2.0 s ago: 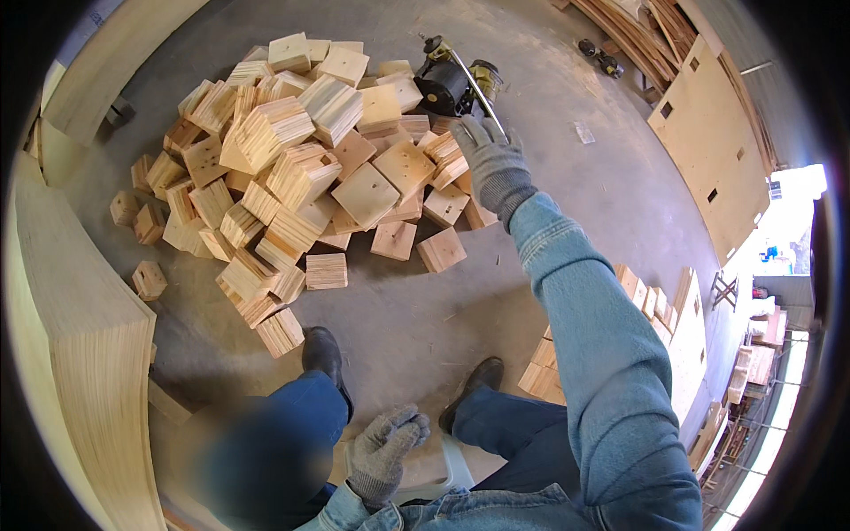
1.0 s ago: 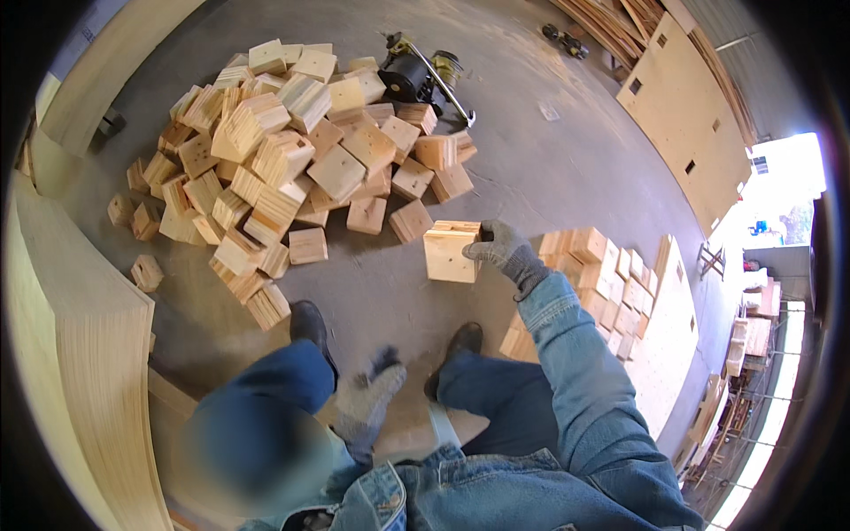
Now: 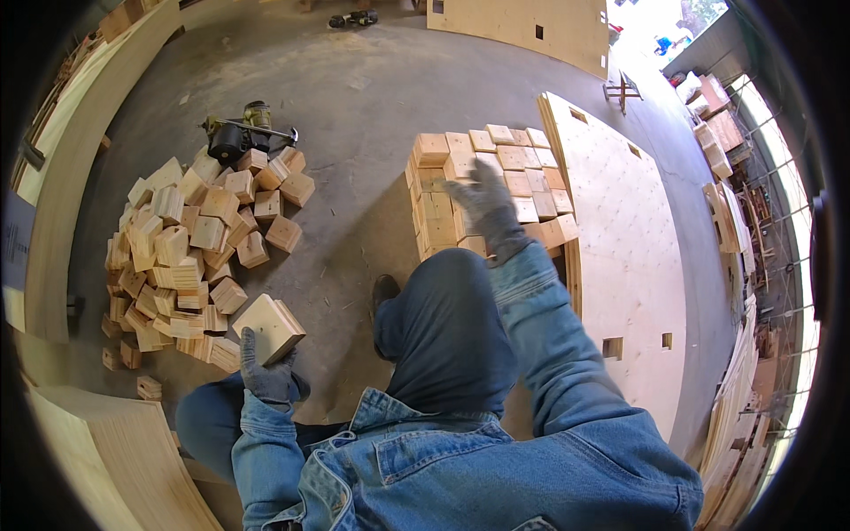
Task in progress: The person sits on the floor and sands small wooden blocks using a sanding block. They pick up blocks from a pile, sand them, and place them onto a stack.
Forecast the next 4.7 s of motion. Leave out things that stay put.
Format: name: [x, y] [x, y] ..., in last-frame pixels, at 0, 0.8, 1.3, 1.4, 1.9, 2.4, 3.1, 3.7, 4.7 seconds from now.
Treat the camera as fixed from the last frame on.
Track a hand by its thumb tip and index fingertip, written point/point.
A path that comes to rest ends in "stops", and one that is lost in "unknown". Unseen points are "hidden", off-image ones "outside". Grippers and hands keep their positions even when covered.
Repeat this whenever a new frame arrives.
layered wooden block: [268, 329] [284, 315] [283, 306] [285, 304] [257, 328] [260, 326] [281, 315] [272, 303] [275, 303]
dark red sanding block: [489, 231] [502, 226] [512, 179] [493, 166] [252, 327] [235, 344] [219, 299] [239, 308] [246, 317]
left hand: [251, 329]/[263, 319] [258, 316]/[273, 308] [258, 314]/[272, 303] [258, 313]/[273, 300] [233, 334]/[259, 301] [228, 323]/[255, 290] [249, 308]/[268, 281] [250, 304]/[263, 277] [242, 308]/[263, 280]
right hand: [453, 185]/[478, 166] [493, 244]/[519, 224] [507, 188]/[527, 174] [491, 181]/[507, 156] [293, 345]/[280, 280] [277, 355]/[260, 295] [263, 311]/[250, 262] [281, 327]/[266, 286] [286, 335]/[269, 294]

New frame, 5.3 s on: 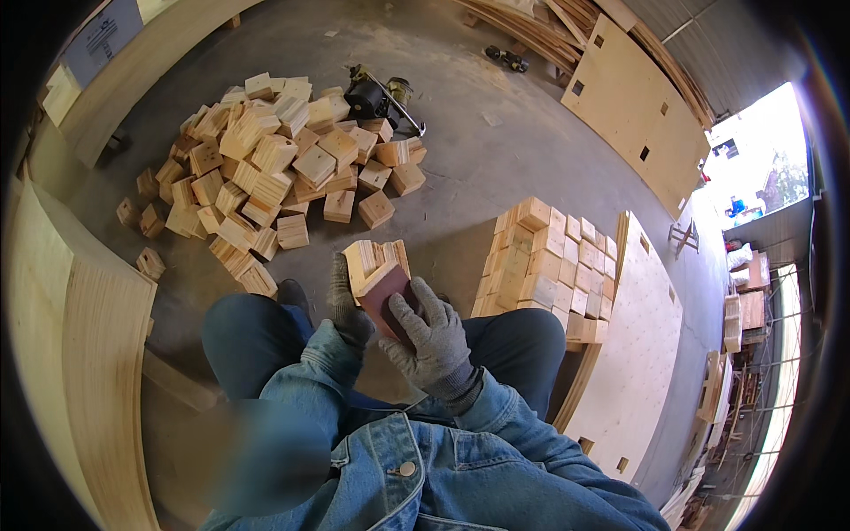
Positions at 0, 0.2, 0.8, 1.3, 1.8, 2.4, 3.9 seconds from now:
layered wooden block: [376, 269] [378, 272] [380, 276] [387, 279] [386, 281] [386, 281] [394, 298]
dark red sanding block: [392, 304] [413, 235] [411, 241] [417, 231] [431, 213] [458, 288] [445, 292]
left hand: [339, 261]/[371, 246] [343, 255]/[379, 243] [347, 259]/[382, 249] [353, 262]/[384, 250] [347, 258]/[386, 253] [352, 258]/[374, 253] [370, 284]/[384, 260]
right hand: [392, 333]/[402, 289] [404, 269]/[421, 227] [404, 276]/[420, 235] [404, 265]/[422, 224] [429, 236]/[446, 206] [450, 307]/[466, 271] [471, 289]/[447, 279]

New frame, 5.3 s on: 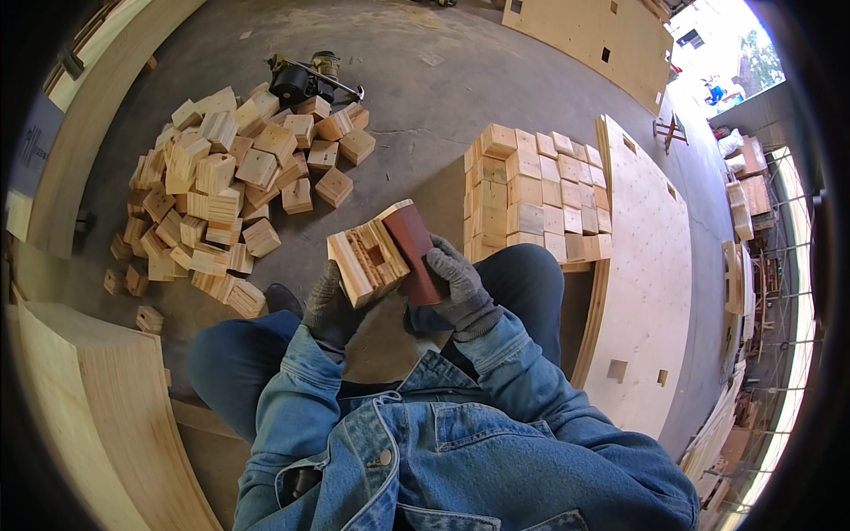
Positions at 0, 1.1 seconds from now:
dark red sanding block: [416, 254] [393, 223]
right hand: [436, 252]/[413, 237] [388, 243]/[402, 198]

